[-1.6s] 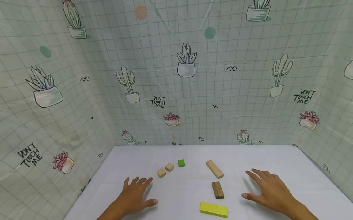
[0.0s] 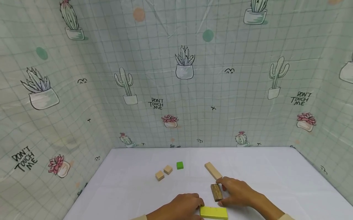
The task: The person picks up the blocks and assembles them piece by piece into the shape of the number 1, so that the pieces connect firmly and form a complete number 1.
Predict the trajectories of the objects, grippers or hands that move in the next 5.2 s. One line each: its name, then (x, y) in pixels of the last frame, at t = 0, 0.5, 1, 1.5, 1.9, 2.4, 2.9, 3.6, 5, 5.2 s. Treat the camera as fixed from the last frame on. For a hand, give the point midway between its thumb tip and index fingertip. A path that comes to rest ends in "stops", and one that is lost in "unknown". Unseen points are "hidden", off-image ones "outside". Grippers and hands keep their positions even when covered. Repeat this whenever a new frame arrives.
yellow rectangular block: (213, 213) (210, 214) (204, 216) (197, 217) (194, 218) stops
left hand: (205, 212) (200, 213) (194, 215) (188, 217) (185, 217) stops

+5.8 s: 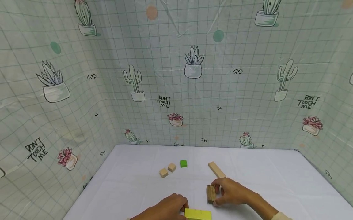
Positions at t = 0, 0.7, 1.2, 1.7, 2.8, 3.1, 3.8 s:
dark brown wooden block: (211, 194) (208, 196) (205, 197) (203, 197) (198, 199) stops
right hand: (213, 193) (210, 195) (208, 197) (205, 196) (200, 199) stops

